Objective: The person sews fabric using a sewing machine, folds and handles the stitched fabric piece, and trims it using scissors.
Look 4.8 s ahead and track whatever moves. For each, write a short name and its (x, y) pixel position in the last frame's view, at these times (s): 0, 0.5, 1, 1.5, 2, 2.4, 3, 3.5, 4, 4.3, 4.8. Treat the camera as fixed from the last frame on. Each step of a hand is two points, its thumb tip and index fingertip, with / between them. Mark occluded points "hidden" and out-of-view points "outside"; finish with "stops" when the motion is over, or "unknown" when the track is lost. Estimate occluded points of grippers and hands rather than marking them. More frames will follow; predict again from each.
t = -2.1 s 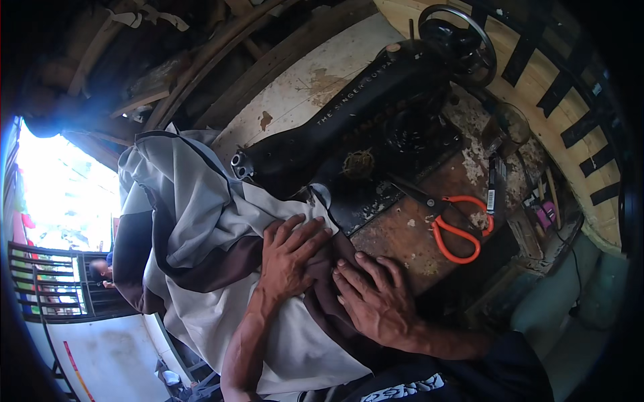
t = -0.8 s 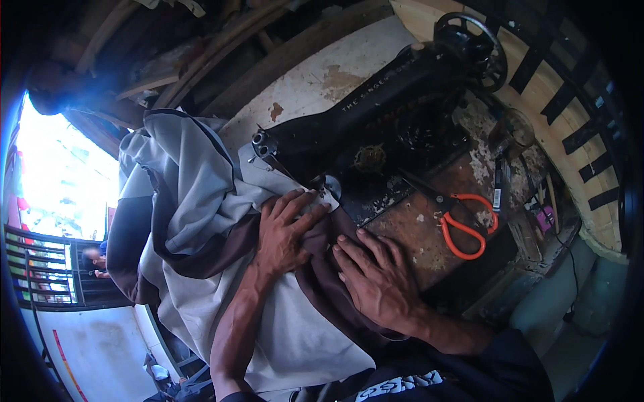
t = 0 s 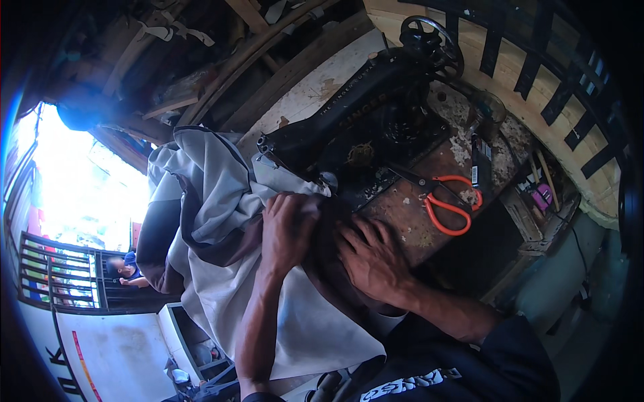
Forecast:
grey and brown fabric cover: (241, 251) (236, 254) (248, 253) (246, 258) (259, 266) (227, 264) (256, 268) (263, 262) (268, 316) (292, 319) (261, 276)
left hand: (309, 214)/(303, 201) (294, 200)/(291, 190) (332, 249)/(329, 229) (322, 270)/(317, 245) (255, 182)/(252, 179) (285, 214)/(282, 209) (362, 317)/(326, 305) (330, 349)/(326, 342) (58, 328)/(45, 323) outside (266, 327)/(242, 320)
right hand: (343, 257)/(340, 234) (340, 258)/(336, 235) (348, 263)/(343, 247) (349, 254)/(348, 243) (346, 254)/(342, 241) (348, 258)/(343, 242) (395, 291)/(390, 280) (402, 304)/(403, 294) (417, 298)/(410, 286) (407, 298)/(403, 283) (370, 290)/(369, 249)

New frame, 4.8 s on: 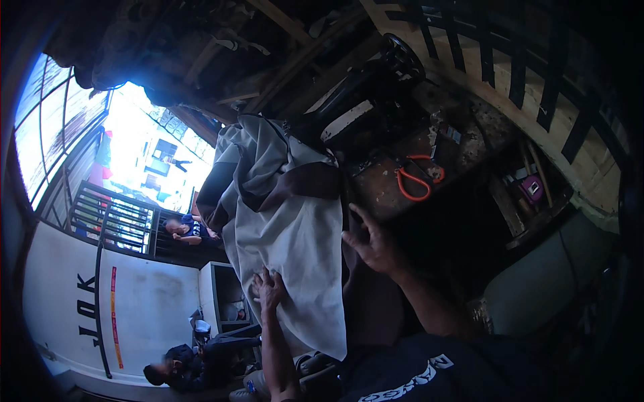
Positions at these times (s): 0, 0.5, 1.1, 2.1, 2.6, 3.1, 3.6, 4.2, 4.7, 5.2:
grey and brown fabric cover: (287, 231) (275, 229) (275, 209) (275, 202) (279, 201) (283, 201) (276, 210) (249, 219) (252, 214) (225, 233)
orange-handled scissors: (409, 171) (409, 171) (409, 171) (409, 171) (409, 171) (409, 171) (409, 171) (385, 178) (336, 199) (344, 202)
left hand: (278, 273)/(262, 265) (252, 260)/(250, 255) (339, 179)/(332, 165) (349, 191)/(344, 172) (356, 183)/(349, 163) (359, 181)/(349, 161) (341, 211)/(337, 189) (288, 194)/(281, 180) (248, 200)/(246, 197) (210, 247)/(209, 243)
right hand: (344, 234)/(353, 206) (319, 248)/(322, 235) (347, 173)/(348, 169) (334, 127)/(328, 122) (335, 134)/(323, 117) (405, 17)/(415, 14) (407, 20)/(425, 25) (407, 191)/(404, 156) (340, 207)/(347, 197) (356, 211)/(358, 191)

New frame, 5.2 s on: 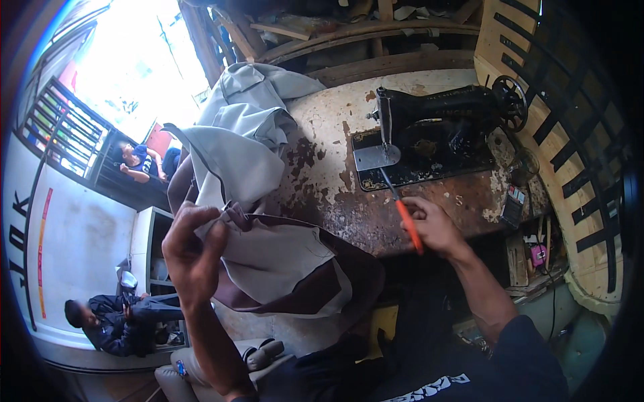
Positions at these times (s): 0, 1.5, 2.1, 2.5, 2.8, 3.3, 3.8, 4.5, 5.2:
grey and brown fabric cover: (252, 206) (250, 215) (195, 290) (186, 288) (181, 290) (180, 291) (188, 301) (218, 263) (270, 159)
left hand: (221, 223)/(216, 214) (295, 279)/(307, 267) (143, 368)/(133, 357) (105, 346)/(100, 338) (101, 339)/(93, 334) (99, 353)/(92, 343) (105, 347)/(105, 342) (136, 328)/(134, 319) (245, 2)/(243, 2)
right hand: (405, 224)/(408, 202) (332, 246)/(331, 241) (247, 315)/(237, 304) (237, 332)/(231, 317) (242, 338)/(235, 318) (235, 299)/(228, 278) (247, 209)/(252, 206) (247, 109)/(255, 101) (341, 289)/(343, 285)

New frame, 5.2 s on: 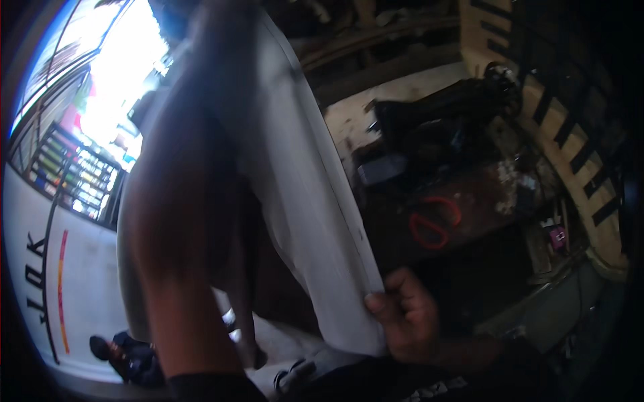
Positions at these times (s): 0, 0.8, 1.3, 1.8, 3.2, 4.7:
grey and brown fabric cover: (277, 191) (294, 202) (311, 203) (310, 203) hidden (309, 199)
orange-handled scissors: (428, 214) (428, 214) (462, 211) (468, 189) (465, 178) (465, 178)
left hand: (228, 40)/(227, 39) (373, 182)/(363, 156) (401, 206)/(394, 172) (410, 206)/(408, 174) unknown
right hand: (358, 307)/(361, 303) (406, 307)/(417, 302) (475, 226)/(471, 212) (477, 195)/(481, 188) (408, 180)/(414, 179) (463, 85)/(474, 88)

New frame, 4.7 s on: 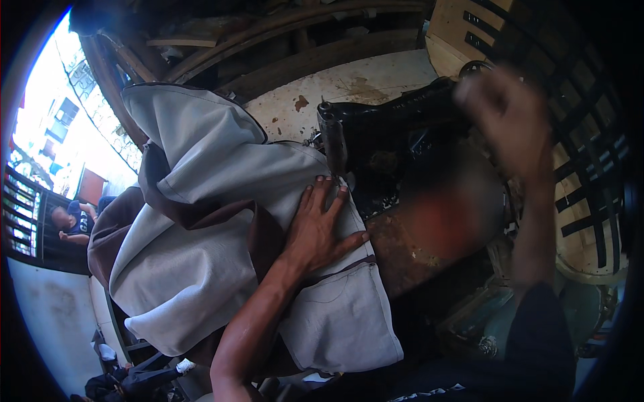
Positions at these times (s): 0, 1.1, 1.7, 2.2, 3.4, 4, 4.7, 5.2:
grey and brown fabric cover: (236, 231) (252, 227) (245, 232) (242, 230) (238, 227) (248, 229) stops
left hand: (362, 238)/(342, 186) (363, 237)/(344, 193) (341, 221)/(335, 213) (337, 218)/(333, 210) (306, 186)/(307, 204) (359, 248)/(357, 215) (360, 255)/(360, 221) (353, 237)/(353, 203)
right hand: (459, 93)/(466, 96) (511, 103)/(508, 106) (357, 172)/(358, 168) (344, 202)/(345, 198) (375, 201)/(376, 184) (330, 145)/(331, 131) (312, 153)/(322, 142) (318, 139)/(315, 133)

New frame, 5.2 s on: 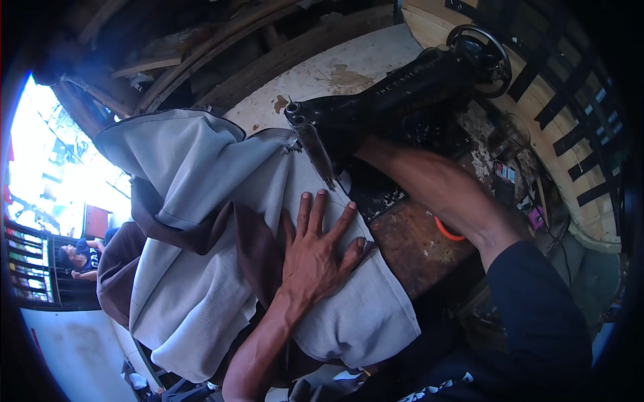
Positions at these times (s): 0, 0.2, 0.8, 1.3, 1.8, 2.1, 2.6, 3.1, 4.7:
grey and brown fabric cover: (241, 246) (245, 240) (237, 238) (236, 240) (247, 249) (238, 258) (250, 257) (251, 254) (252, 251)
left hand: (355, 241)/(350, 204) (356, 237)/(348, 200) (350, 224)/(346, 193) (342, 220)/(344, 193) (336, 230)/(341, 213) (331, 228)/(333, 214) (262, 306)/(236, 279) (242, 275)/(236, 254) (181, 374)/(166, 367)
right hand: (303, 139)/(298, 133) (299, 140)/(294, 136) (288, 135)/(286, 132) (282, 131)/(281, 129) (312, 134)/(317, 131) (412, 301)/(432, 295) (421, 314)/(431, 321) (421, 309)/(430, 321) (433, 275)/(432, 291)

